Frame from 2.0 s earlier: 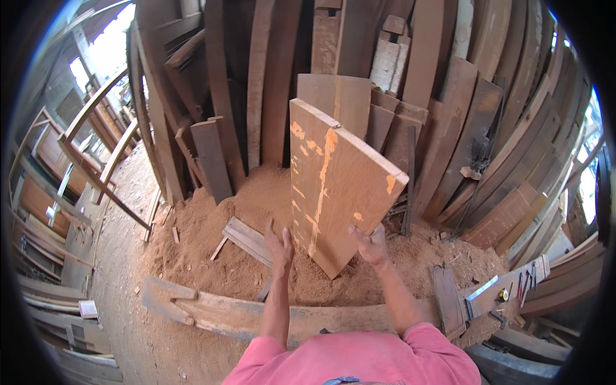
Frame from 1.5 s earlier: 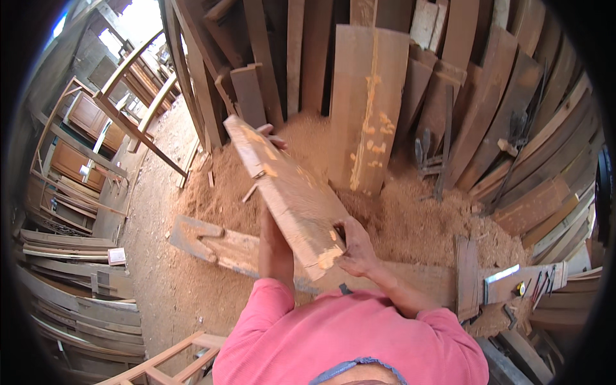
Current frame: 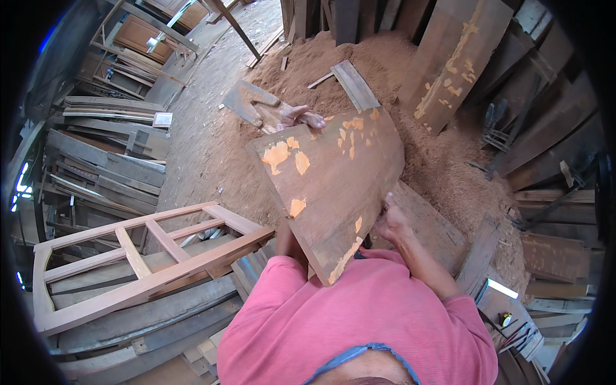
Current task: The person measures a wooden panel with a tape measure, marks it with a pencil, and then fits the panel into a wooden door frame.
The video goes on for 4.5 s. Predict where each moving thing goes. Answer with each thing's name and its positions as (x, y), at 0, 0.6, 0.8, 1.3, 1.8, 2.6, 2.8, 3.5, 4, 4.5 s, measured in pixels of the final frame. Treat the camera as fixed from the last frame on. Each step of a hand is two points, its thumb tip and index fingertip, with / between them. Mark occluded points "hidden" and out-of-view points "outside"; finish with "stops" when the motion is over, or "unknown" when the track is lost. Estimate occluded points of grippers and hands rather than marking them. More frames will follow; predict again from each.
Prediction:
wooden panel with orange filler patches: (332, 188) (331, 194) (333, 199) (333, 201) (348, 194) (333, 181) (333, 178) (331, 183) (330, 196) (334, 198)
left hand: (270, 138)/(291, 119) (265, 147)/(285, 131) (262, 162)/(284, 148) (253, 199)/(270, 182) (311, 231)/(319, 229) (343, 241)/(355, 244) (348, 255)/(357, 257) (329, 254)/(340, 250) (312, 239)/(327, 232) (322, 237)/(332, 238)
right hand: (388, 193)/(372, 193) (382, 199)/(368, 200) (384, 204)/(372, 205) (374, 200)/(372, 200) (363, 185)/(368, 180) (326, 201)/(336, 192) (317, 200)/(333, 186) (357, 231)/(370, 210) (386, 234)/(393, 234) (403, 244)/(403, 248)

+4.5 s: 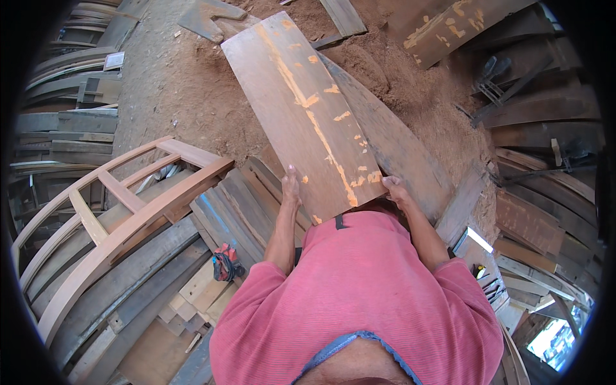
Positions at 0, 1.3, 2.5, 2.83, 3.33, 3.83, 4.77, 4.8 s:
wooden panel with orange filler patches: (306, 120) (325, 100) (329, 93) stops
left hand: (291, 165)/(301, 167) (336, 145)/(340, 152) (321, 162)/(317, 165) (284, 178)/(280, 181) (299, 167)/(296, 169) (306, 162)/(302, 162) stops
right hand: (382, 178)/(381, 182) (432, 152)/(432, 154) (375, 177)/(373, 186) (378, 177)/(376, 187) (381, 176)/(381, 183) stops

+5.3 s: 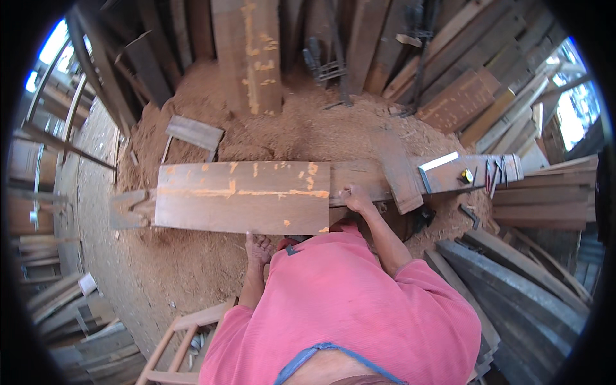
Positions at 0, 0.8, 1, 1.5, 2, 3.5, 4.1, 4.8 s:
yellow and black tape measure: (466, 176) (466, 176) (466, 176) (465, 172) (461, 158) (300, 205) (298, 197) (345, 187)
left hand: (251, 232)/(261, 234) (245, 225)/(249, 227) (254, 224)/(257, 235) (261, 227)/(264, 232) (281, 221)/(284, 231) (192, 232)/(198, 236) (232, 225)/(237, 224) (229, 224)/(236, 225)
right hand: (344, 192)/(348, 189) (474, 189)/(473, 190) (473, 193)/(473, 194) (463, 183)/(471, 187) (456, 170)/(454, 174) (310, 210)/(306, 198) (308, 208)/(304, 194) (355, 197)/(348, 183)

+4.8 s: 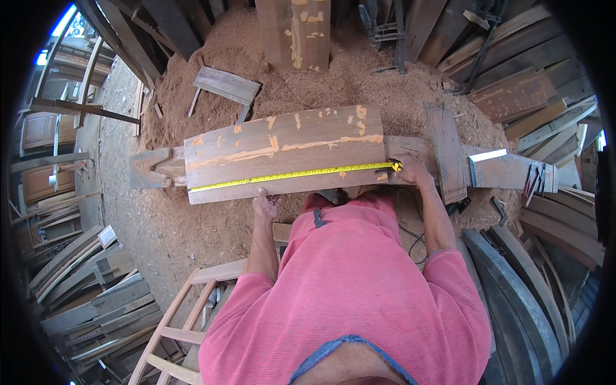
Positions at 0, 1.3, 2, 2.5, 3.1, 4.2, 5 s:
yellow and black tape measure: (396, 167) (411, 170) (389, 173) (384, 199) (385, 199) (413, 158) (411, 162)
black marking pencil: hidden hidden hidden hidden hidden (421, 152) (390, 107)
right hand: (400, 174)/(394, 158) (402, 170)/(408, 162) (380, 171)/(390, 169) (374, 199)/(386, 196) (376, 198)/(386, 196) (406, 158)/(429, 154) (383, 107)/(387, 115)

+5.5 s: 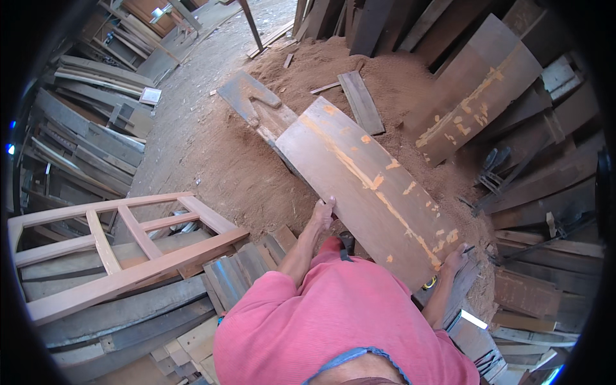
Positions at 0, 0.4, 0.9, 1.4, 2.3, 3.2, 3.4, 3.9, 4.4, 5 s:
wooden panel with orange filler patches: (368, 191) (379, 189) (380, 220) (365, 217) (366, 220) (341, 216) (334, 221) (266, 124) (497, 129) (525, 168)
yellow and black tape measure: (429, 283) (429, 283) (429, 283) (429, 283) (434, 287) hidden hidden (435, 296) stops
black marking pencil: (468, 249) (486, 249) (444, 283) (466, 282) (437, 275) (431, 272) (428, 274) (406, 212) hidden hidden
left hand: (334, 195)/(336, 195) (324, 162)/(306, 156) (396, 235)/(401, 216) (384, 237)/(389, 228) (384, 240)/(393, 232) (283, 174)/(285, 173) (285, 194)/(282, 186) (254, 192)/(249, 176) (419, 265)/(432, 209) (443, 272)/(480, 229)
right hand: (464, 243)/(459, 246) (485, 241)/(476, 239) (444, 280)/(439, 275) (461, 276)/(455, 270) (427, 287)/(438, 279) (426, 273)/(423, 276) (424, 274)/(424, 281) (396, 216)/(400, 219) (439, 207)/(456, 158) (456, 209)/(456, 188)

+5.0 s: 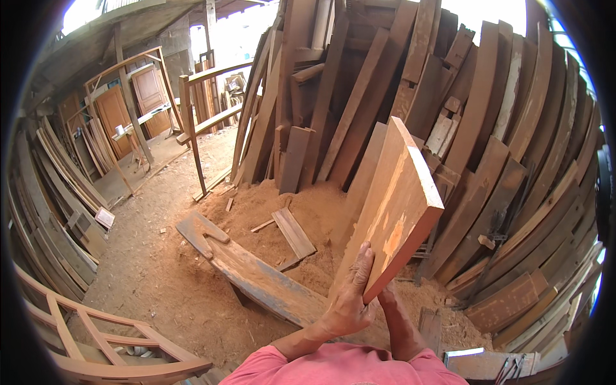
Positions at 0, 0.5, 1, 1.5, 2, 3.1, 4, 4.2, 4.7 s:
wooden panel with orange filler patches: (393, 212) (392, 211) (390, 210) (389, 211) (387, 213) (347, 218) (351, 220) (351, 214) (351, 178)
black marking pencil: hidden hidden hidden hidden hidden (442, 227) (422, 278) (416, 292) (377, 231)
left hand: (367, 292)/(364, 248) (365, 293)/(363, 249) (363, 294)/(362, 249) (366, 297)/(363, 252) (366, 292)/(362, 250) (295, 258)/(287, 250) (275, 240)/(265, 223) (323, 271)/(289, 231) (329, 266)/(320, 236)
right hand: (366, 263)/(364, 253) (365, 263)/(362, 250) (367, 265)/(364, 248) (362, 268)/(362, 251) (364, 269)/(364, 255) (436, 216)/(417, 199) (407, 281)/(412, 253) (376, 280)/(390, 256) (355, 215)/(379, 176)

